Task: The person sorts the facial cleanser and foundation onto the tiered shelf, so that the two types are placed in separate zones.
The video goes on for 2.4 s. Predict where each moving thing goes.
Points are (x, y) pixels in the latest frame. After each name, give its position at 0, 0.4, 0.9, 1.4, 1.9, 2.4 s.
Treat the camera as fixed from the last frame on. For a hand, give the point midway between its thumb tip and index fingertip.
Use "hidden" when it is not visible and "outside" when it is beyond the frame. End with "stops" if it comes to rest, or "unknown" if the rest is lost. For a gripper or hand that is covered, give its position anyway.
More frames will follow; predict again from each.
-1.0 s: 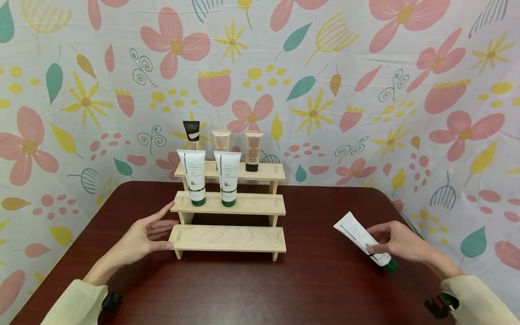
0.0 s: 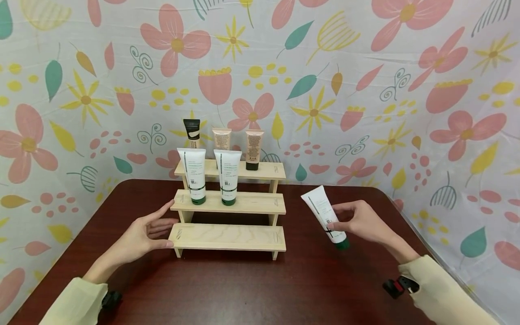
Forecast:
white facial cleanser tube with green cap: (325, 217) (318, 207) (309, 190) (290, 179) (270, 177) (261, 176)
right hand: (336, 218) (327, 208) (317, 193) (298, 180) (278, 179) (268, 178)

